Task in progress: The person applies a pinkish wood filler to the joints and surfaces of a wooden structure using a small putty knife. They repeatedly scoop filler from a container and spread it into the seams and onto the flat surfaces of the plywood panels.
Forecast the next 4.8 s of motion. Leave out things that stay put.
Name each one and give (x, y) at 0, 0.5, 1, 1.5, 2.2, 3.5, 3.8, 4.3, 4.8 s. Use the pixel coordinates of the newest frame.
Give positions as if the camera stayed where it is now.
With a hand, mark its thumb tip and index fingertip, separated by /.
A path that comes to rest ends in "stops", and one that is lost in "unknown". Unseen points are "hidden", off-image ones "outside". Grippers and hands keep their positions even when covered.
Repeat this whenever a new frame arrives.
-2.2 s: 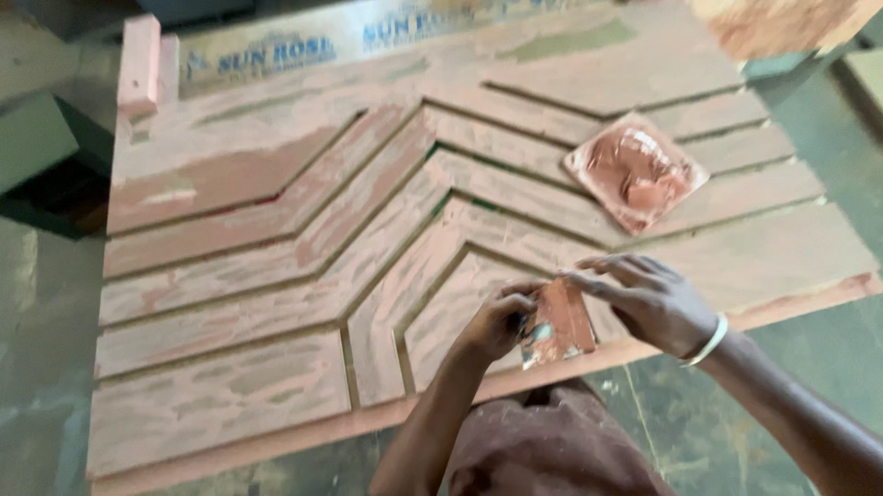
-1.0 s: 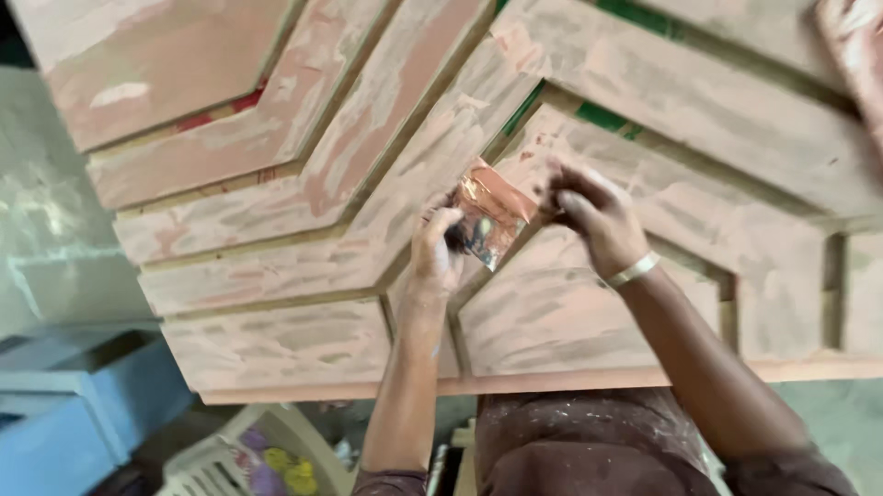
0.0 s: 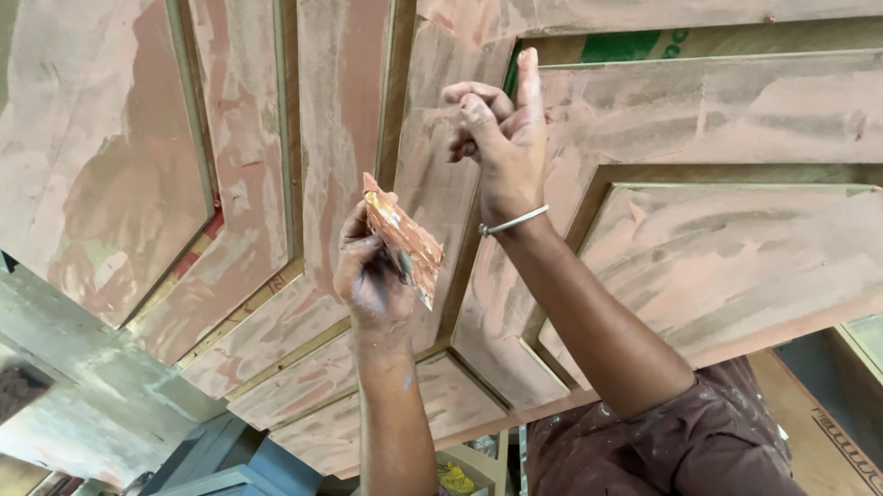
small metal putty scraper blade: (402, 242) (417, 239) (530, 237) (577, 258) (504, 265) (491, 262) (485, 263) (489, 258) (498, 248)
left hand: (372, 243)/(370, 198) (383, 240)/(383, 200) (478, 243)/(489, 208) (531, 242)/(546, 211) (453, 262)/(466, 226) (445, 256)/(455, 229) (445, 258)/(451, 223) (447, 254)/(450, 220) (453, 246)/(458, 213)
right hand: (471, 102)/(534, 48) (476, 111)/(519, 28) (572, 51)/(532, 44) (567, 191)/(499, 200) (482, 104)/(551, 29) (469, 81)/(524, 26) (472, 104)/(524, 33) (475, 112)/(522, 34) (514, 117)/(521, 32)

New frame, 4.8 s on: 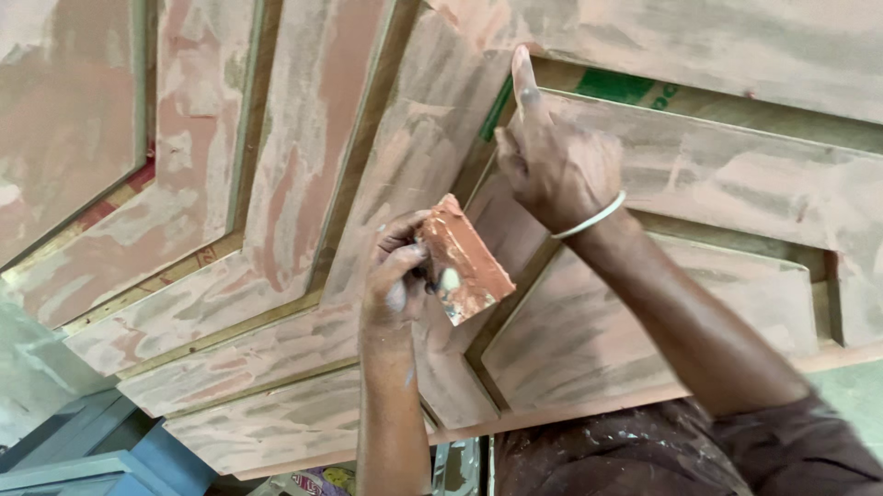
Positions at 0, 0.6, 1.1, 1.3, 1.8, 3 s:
small metal putty scraper blade: (462, 262) (483, 239) (410, 154) (394, 173) (406, 195) (445, 198)
left hand: (416, 252)/(428, 218) (445, 224)/(472, 195) (355, 158)/(367, 116) (343, 174)/(361, 127) (359, 192)/(373, 154) (404, 183)/(428, 152)
right hand: (506, 132)/(531, 49) (564, 188)/(492, 176) (468, 8)/outside outside outside (564, 176)/(471, 150)

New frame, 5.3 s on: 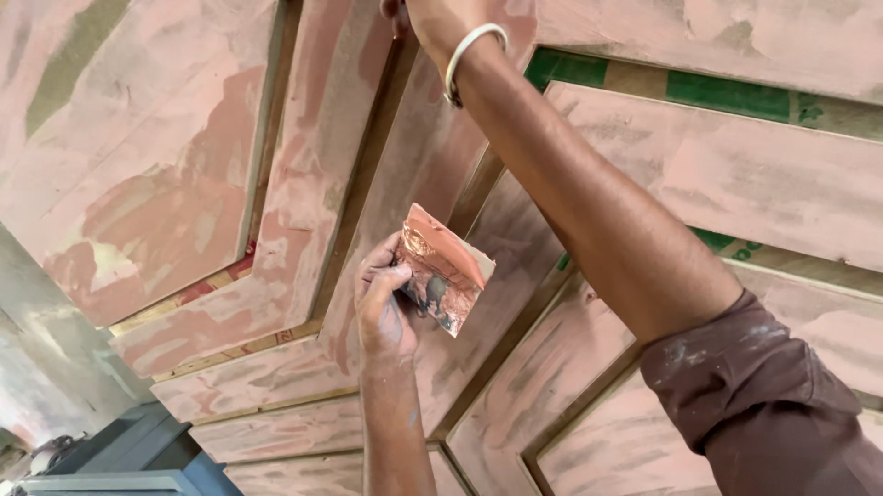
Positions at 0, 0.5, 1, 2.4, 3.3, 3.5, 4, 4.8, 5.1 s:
small metal putty scraper blade: (441, 270) (450, 273) (442, 288) (409, 286) (425, 292) (401, 308) (388, 333) (398, 330) (403, 326)
left hand: (401, 273)/(414, 229) (410, 274)/(426, 232) (402, 288)/(416, 247) (374, 285)/(389, 246) (386, 290)/(402, 250) (369, 296)/(373, 264) (350, 311)/(353, 277) (362, 318)/(372, 280) (368, 315)/(376, 277)

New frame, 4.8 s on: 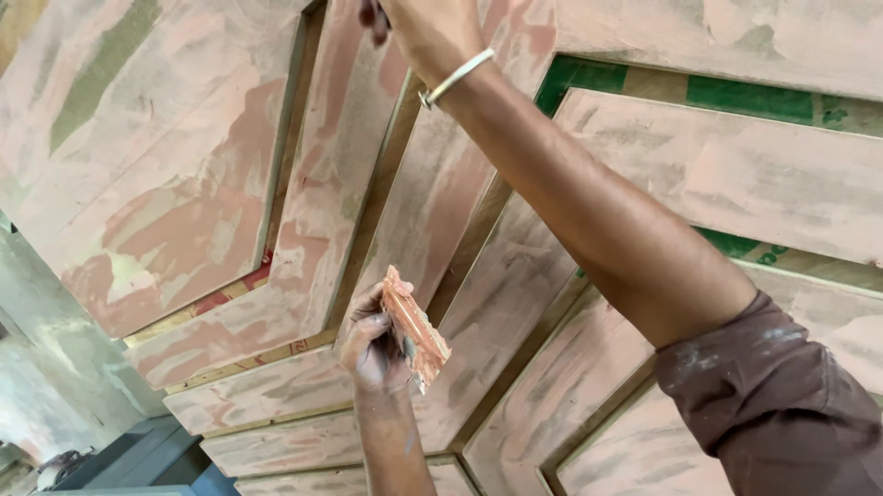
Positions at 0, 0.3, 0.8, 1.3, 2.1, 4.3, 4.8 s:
small metal putty scraper blade: (414, 332) (419, 328) (437, 337) (399, 328) (325, 334) (379, 384) (385, 375)
left hand: (378, 321)/(388, 282) (383, 317)/(391, 279) (391, 325)/(406, 290) (361, 326)/(367, 290) (290, 340)/(306, 300) (346, 385)/(357, 352) (349, 374)/(361, 341)

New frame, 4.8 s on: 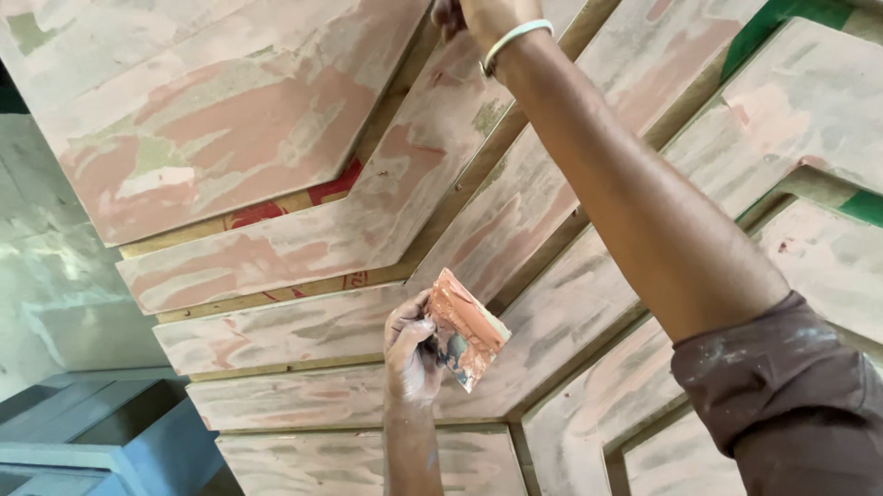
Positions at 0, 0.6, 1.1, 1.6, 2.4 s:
small metal putty scraper blade: (465, 329) (460, 333) (471, 347) outside outside
left hand: (425, 323)/(440, 289) (422, 327)/(435, 294) (434, 341)/(452, 307) (680, 479)/(716, 441) outside
right hand: outside/(443, 1) outside (474, 76)/(468, 86) outside outside

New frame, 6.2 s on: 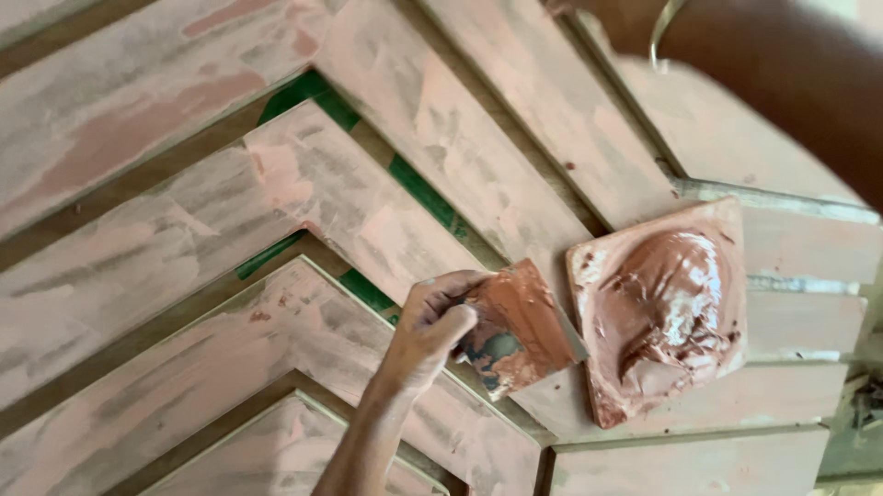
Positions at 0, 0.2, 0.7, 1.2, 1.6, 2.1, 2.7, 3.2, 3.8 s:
small metal putty scraper blade: (517, 331) (510, 361) (524, 414) outside outside outside outside outside outside
left hand: (472, 308)/(493, 287) (485, 328)/(501, 317) (556, 391)/(563, 384) (500, 455)/(509, 443) outside outside outside outside outside
right hand: (627, 48)/(587, 15) (607, 276)/(564, 227) outside outside outside outside outside outside outside

